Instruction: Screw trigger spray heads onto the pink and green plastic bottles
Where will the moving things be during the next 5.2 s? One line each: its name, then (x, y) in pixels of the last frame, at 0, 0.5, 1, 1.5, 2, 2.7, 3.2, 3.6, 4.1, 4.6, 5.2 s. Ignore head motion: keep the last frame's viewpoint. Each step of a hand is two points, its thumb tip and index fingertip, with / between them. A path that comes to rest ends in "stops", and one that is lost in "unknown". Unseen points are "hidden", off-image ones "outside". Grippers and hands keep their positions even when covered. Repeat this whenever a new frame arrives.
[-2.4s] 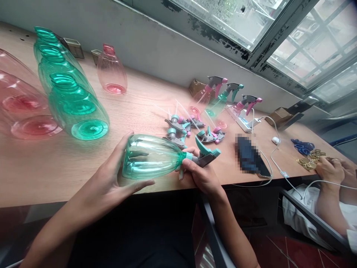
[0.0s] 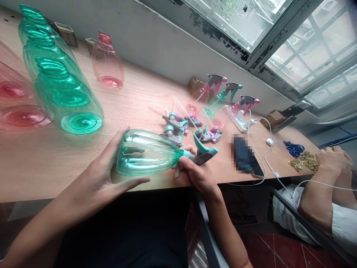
green spray bottle with teal and gray trigger head: (154, 153) (154, 153) (154, 153) (154, 154) (154, 153) (160, 158) (159, 161) (158, 160) (159, 160) (160, 156) (160, 156)
left hand: (146, 176)/(132, 129) (146, 178)/(131, 127) (147, 176)/(132, 128) (146, 177)/(132, 128) (146, 175)/(131, 128) (146, 182)/(130, 129) (147, 193)/(124, 125) (148, 195)/(125, 128) (149, 191)/(125, 127) (147, 185)/(122, 127) (148, 183)/(124, 128)
right hand: (180, 158)/(180, 154) (180, 158)/(180, 154) (180, 158)/(180, 154) (180, 158)/(180, 153) (179, 158)/(180, 153) (179, 160)/(178, 155) (177, 163)/(177, 158) (178, 164)/(177, 167) (178, 164)/(179, 167) (177, 162)/(178, 166) (179, 160)/(179, 161)

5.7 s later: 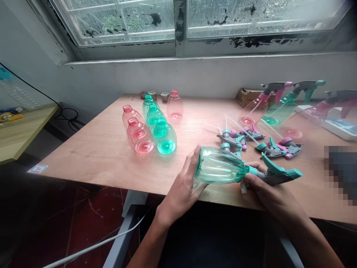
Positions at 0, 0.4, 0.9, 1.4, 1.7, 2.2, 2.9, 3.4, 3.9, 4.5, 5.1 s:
green spray bottle with teal and gray trigger head: (225, 167) (223, 168) (222, 167) (224, 167) (224, 167) (224, 165) (223, 164) (222, 168) (217, 170) stops
left hand: (212, 182)/(200, 144) (219, 189)/(198, 145) (220, 188)/(196, 143) (223, 192)/(196, 142) (217, 184)/(200, 143) (221, 187)/(197, 143) (215, 183)/(193, 144) (212, 181)/(197, 146) (219, 191)/(193, 146) (215, 184)/(189, 144) (217, 187)/(191, 145)
right hand: (245, 171)/(242, 173) (243, 174)/(240, 168) (240, 175)/(239, 169) (244, 172)/(244, 179) (245, 171)/(244, 175) (244, 170)/(242, 170) (244, 169)/(240, 173) (242, 172)/(241, 181) unknown

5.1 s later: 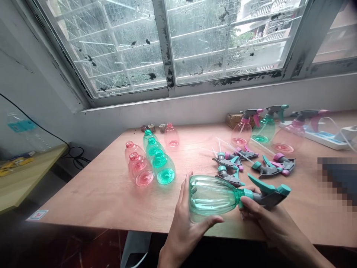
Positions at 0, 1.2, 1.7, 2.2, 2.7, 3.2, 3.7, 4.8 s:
green spray bottle with teal and gray trigger head: (219, 196) (212, 192) (215, 186) (210, 184) (210, 182) (209, 180) (210, 191) (228, 204)
left hand: (221, 218)/(190, 173) (206, 203)/(191, 175) unknown

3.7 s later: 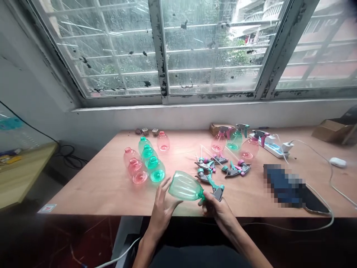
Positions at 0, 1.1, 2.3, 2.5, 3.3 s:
green spray bottle with teal and gray trigger head: (189, 188) (198, 195) (179, 208) (170, 211) (214, 158)
left hand: (180, 197)/(172, 180) (193, 201)/(184, 185) (162, 194)/(172, 190) (155, 196)/(161, 190) (169, 189)/(165, 178)
right hand: (203, 191)/(201, 204) (215, 205)/(212, 208) (197, 225)/(198, 220) (190, 231)/(186, 217) (221, 150)/(225, 153)

